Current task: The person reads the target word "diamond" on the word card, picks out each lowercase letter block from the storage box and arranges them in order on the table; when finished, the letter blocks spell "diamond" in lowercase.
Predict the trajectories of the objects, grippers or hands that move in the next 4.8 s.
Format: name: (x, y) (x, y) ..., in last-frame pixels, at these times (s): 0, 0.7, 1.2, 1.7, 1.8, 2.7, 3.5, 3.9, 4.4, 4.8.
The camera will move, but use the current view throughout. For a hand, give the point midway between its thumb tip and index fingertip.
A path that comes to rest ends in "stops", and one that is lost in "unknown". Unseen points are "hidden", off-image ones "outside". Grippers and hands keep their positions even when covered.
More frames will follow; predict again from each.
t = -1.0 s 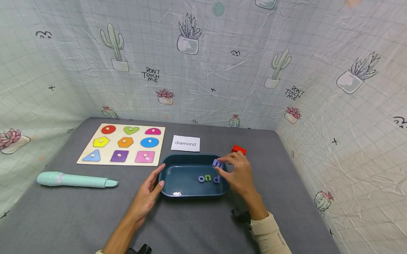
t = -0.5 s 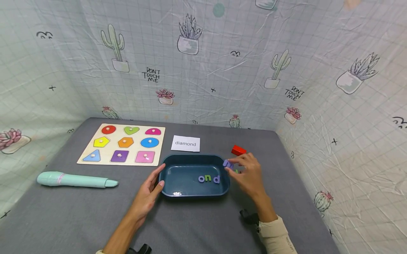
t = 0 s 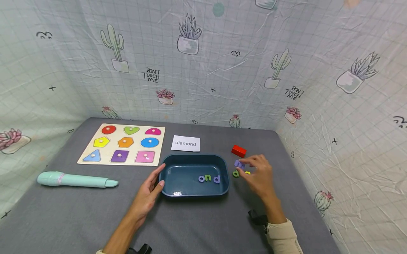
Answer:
purple letter m block: (239, 164) (252, 166) (259, 169) (262, 173) (261, 174) (257, 174) hidden hidden (258, 175) (258, 175)
right hand: (238, 166) (252, 167) (258, 171) (261, 175) (260, 176) (256, 175) (245, 168) (229, 172) (214, 175) (203, 176)

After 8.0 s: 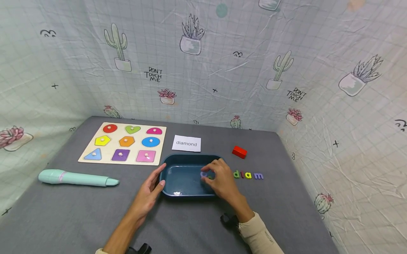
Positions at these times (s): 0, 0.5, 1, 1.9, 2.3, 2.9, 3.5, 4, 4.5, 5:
purple letter o block: (203, 174) (210, 172) (220, 171) (235, 170) (244, 171) (257, 173) (264, 175) (269, 176) stops
right hand: (200, 176) (207, 174) (217, 172) (233, 171) (242, 172) (256, 174) (264, 176) stops

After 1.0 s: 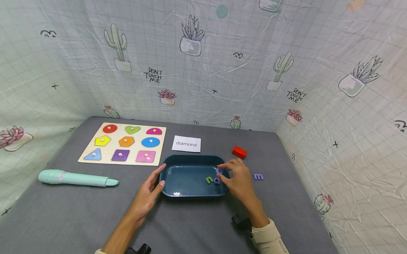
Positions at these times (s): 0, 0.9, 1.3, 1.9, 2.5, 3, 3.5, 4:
purple letter o block: (219, 171) (234, 170) (244, 171) (257, 174) (264, 175) (269, 177) stops
right hand: (216, 173) (232, 171) (242, 173) (255, 175) (264, 176) stops

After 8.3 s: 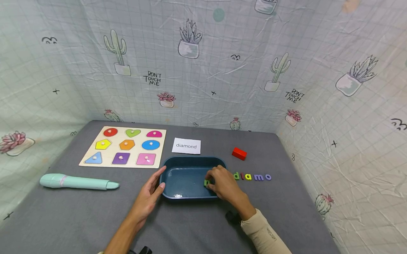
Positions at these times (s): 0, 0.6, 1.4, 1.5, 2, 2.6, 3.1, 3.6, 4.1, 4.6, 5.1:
green letter n block: (207, 183) (207, 178) (216, 172) (219, 171) (228, 170) (243, 168) (252, 168) (260, 170) (268, 171) (274, 174) (277, 178)
right hand: (205, 185) (205, 181) (216, 175) (218, 174) (227, 172) (242, 171) (251, 171) (259, 172) (268, 174) (274, 176) (276, 180)

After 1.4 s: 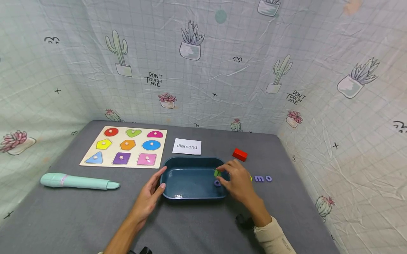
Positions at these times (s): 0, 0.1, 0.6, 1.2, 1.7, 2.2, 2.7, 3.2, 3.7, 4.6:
green letter n block: (217, 173) (219, 172) (229, 171) (244, 169) (253, 169) (261, 171) (269, 173) (275, 175) (277, 179) (277, 182)
right hand: (216, 176) (218, 175) (228, 173) (243, 173) (252, 172) (260, 174) (268, 175) (275, 177) (277, 181) (276, 183)

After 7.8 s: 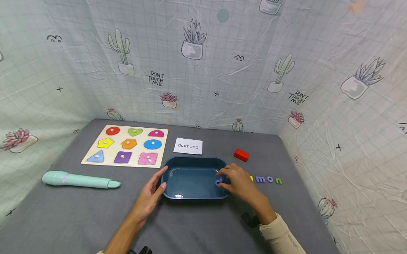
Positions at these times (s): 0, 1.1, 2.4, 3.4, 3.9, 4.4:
purple letter d block: (219, 182) (217, 181) (222, 170) (246, 171) (263, 173) (279, 175)
right hand: (216, 183) (214, 182) (218, 172) (243, 172) (259, 175) (275, 176)

